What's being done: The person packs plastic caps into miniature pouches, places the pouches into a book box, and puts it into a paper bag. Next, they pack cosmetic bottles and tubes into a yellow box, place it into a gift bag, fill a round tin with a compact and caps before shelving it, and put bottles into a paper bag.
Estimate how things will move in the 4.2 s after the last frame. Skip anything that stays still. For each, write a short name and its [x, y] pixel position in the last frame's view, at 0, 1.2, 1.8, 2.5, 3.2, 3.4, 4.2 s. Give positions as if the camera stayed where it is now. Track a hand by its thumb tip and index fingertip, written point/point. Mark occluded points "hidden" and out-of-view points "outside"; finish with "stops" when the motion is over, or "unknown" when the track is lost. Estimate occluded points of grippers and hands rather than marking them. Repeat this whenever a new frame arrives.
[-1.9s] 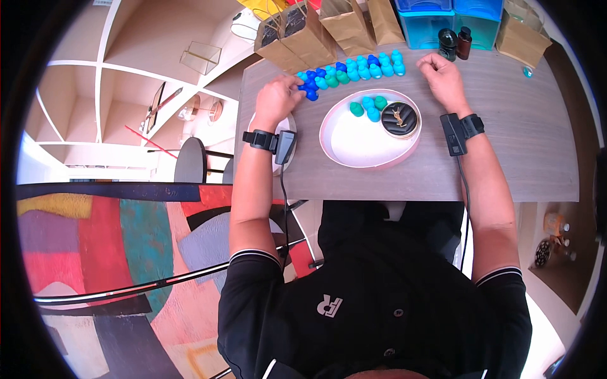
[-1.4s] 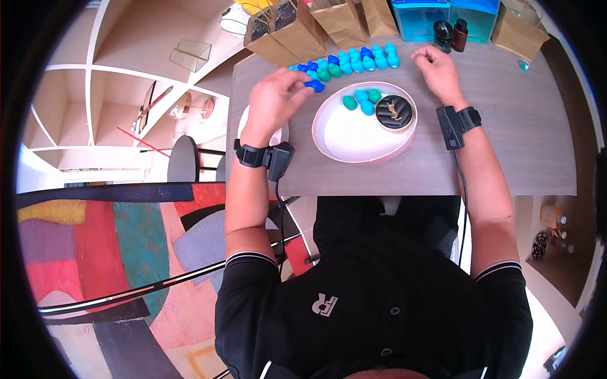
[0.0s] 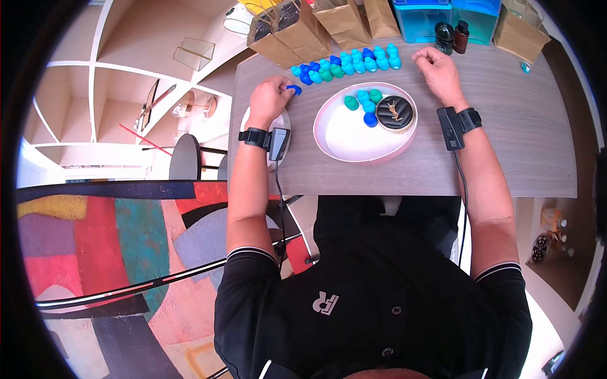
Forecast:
dark blue plastic cap: [295, 90] [358, 111] stops
dark blue plastic cap: [305, 79] [305, 79] [301, 83] [340, 108] stops
turquoise plastic cap: [315, 77] [315, 77] [315, 77] [315, 77] [315, 77] [313, 84] [343, 117]
left hand: [292, 92]/[289, 84] [305, 78]/[304, 69] [297, 87]/[295, 77] [335, 111]/[337, 103] [312, 84]/[311, 73] [310, 86]/[307, 77] [337, 120]/[339, 110]

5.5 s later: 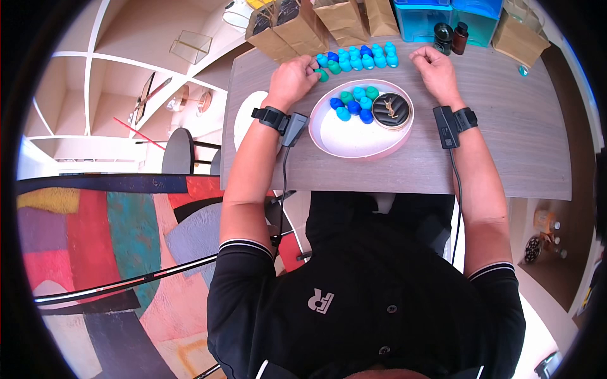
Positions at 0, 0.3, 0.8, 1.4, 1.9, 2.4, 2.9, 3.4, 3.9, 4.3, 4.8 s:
green plastic cap: [322, 75] [319, 82] [348, 120] [353, 119] stops
turquoise plastic cap: [293, 66] [293, 66] [293, 66] [293, 66] [294, 66] [295, 81] [328, 113] stops
dark blue plastic cap: [302, 65] [302, 65] [302, 65] [302, 65] [302, 65] [302, 65] [302, 65] [302, 65] [295, 80] [322, 124] [322, 124]
left hand: [318, 77]/[313, 68] [316, 82]/[309, 75] [341, 124]/[343, 115] [320, 87]/[319, 73] [294, 77]/[289, 62] [290, 89]/[287, 80] [322, 116]/[325, 108] [301, 70]/[299, 61] [292, 84]/[288, 78] [317, 126]/[318, 117] [309, 83]/[307, 74]

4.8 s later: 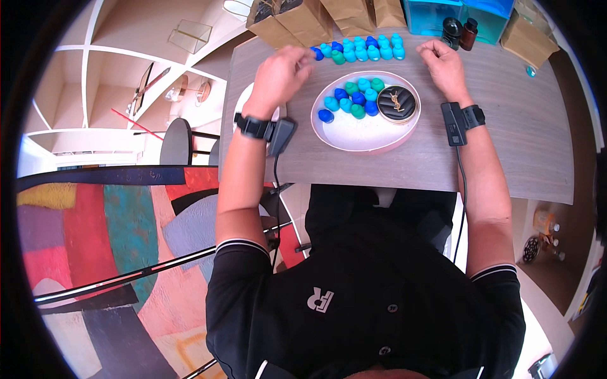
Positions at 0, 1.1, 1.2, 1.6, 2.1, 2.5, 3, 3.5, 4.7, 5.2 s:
dark blue plastic cap: [317, 54] [337, 114] stops
green plastic cap: [338, 58] [338, 58] [338, 58] [338, 58] [337, 61] [337, 97] [350, 120] stops
turquoise plastic cap: [326, 50] [326, 50] [326, 50] [326, 50] [326, 50] [326, 50] [326, 50] [327, 50] [378, 121] [378, 120]
left hand: [312, 72]/[310, 63] [333, 117]/[332, 105] [334, 116]/[332, 105] [323, 77]/[321, 67] [332, 62]/[331, 51] [328, 94]/[326, 83] [346, 123]/[347, 110] [325, 57]/[325, 41] [372, 123]/[378, 115] [345, 58]/[349, 45]

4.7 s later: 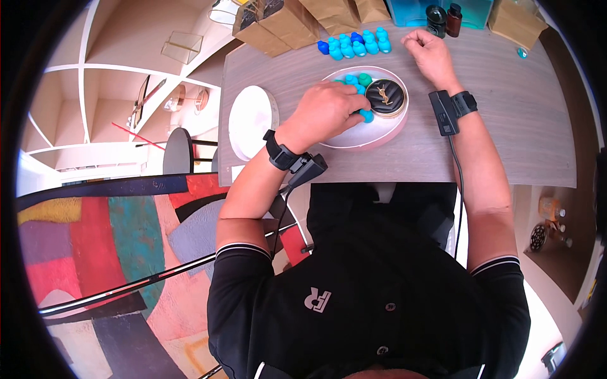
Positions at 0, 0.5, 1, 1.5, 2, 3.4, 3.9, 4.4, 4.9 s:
turquoise plastic cap: [336, 54] [336, 54] [328, 58] [350, 120] stops
dark blue plastic cap: [323, 47] [323, 47] [323, 47] [323, 47] [323, 47] [328, 129] stops
turquoise plastic cap: [334, 44] [334, 44] [334, 44] [334, 44] [334, 44] [334, 44] [334, 44] [334, 44] [301, 101]
left hand: [360, 118]/[365, 110] [330, 56]/[333, 43] [322, 62]/[318, 52] [346, 123]/[347, 114] [329, 77]/[328, 62] [323, 131]/[322, 120] [319, 112]/[314, 102] [330, 47]/[333, 36] [293, 101]/[292, 90]

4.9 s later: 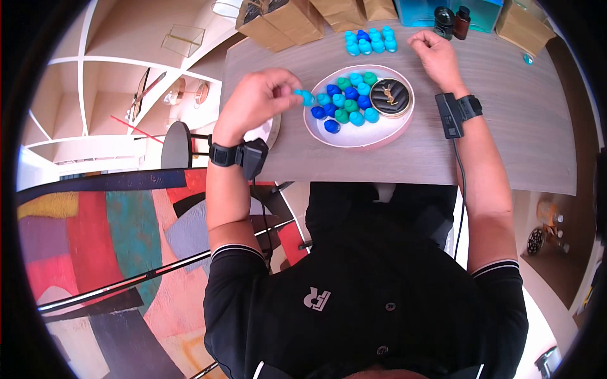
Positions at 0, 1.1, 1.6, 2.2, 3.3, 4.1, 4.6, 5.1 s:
turquoise plastic cap: [305, 98] [319, 124] stops
turquoise plastic cap: [353, 49] [353, 49] [344, 52] [327, 133] [336, 138] stops
turquoise plastic cap: [365, 47] [365, 47] [365, 47] [365, 47] [365, 47] [343, 93] [345, 128] [345, 128]
left hand: [297, 97]/[296, 86] [328, 55]/[328, 45] [339, 52]/[338, 43] [326, 137]/[325, 126] [340, 59]/[342, 45] [332, 92]/[331, 78] [341, 133]/[339, 120] [344, 43]/[346, 25]

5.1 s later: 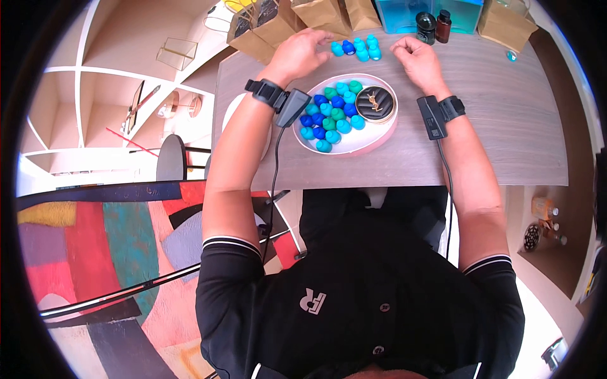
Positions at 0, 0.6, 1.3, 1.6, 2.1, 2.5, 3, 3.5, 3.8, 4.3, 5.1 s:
turquoise plastic cap: [337, 49] [335, 52] [324, 58] [320, 67] [338, 144] stops
dark blue plastic cap: [348, 47] [348, 47] [348, 47] [348, 47] [348, 47] [348, 47] [350, 50] [346, 109] [350, 138] stops
left hand: [329, 54]/[331, 36] [332, 50]/[333, 43] [324, 54]/[318, 49] [312, 68]/[310, 60] [335, 148]/[336, 140] [338, 116]/[340, 104] [346, 51]/[346, 41] [335, 103]/[338, 92] [340, 136]/[347, 130] [308, 92]/[312, 83] [284, 49]/[299, 61]
right hand: [392, 48]/[394, 51] [392, 48]/[393, 50] [392, 48]/[394, 50] [392, 48]/[393, 50] [393, 48]/[394, 50] [393, 48]/[393, 50] [393, 48]/[393, 50] [391, 48]/[392, 50] [392, 48]/[394, 51] [393, 48]/[393, 49] [382, 51]/[381, 44]

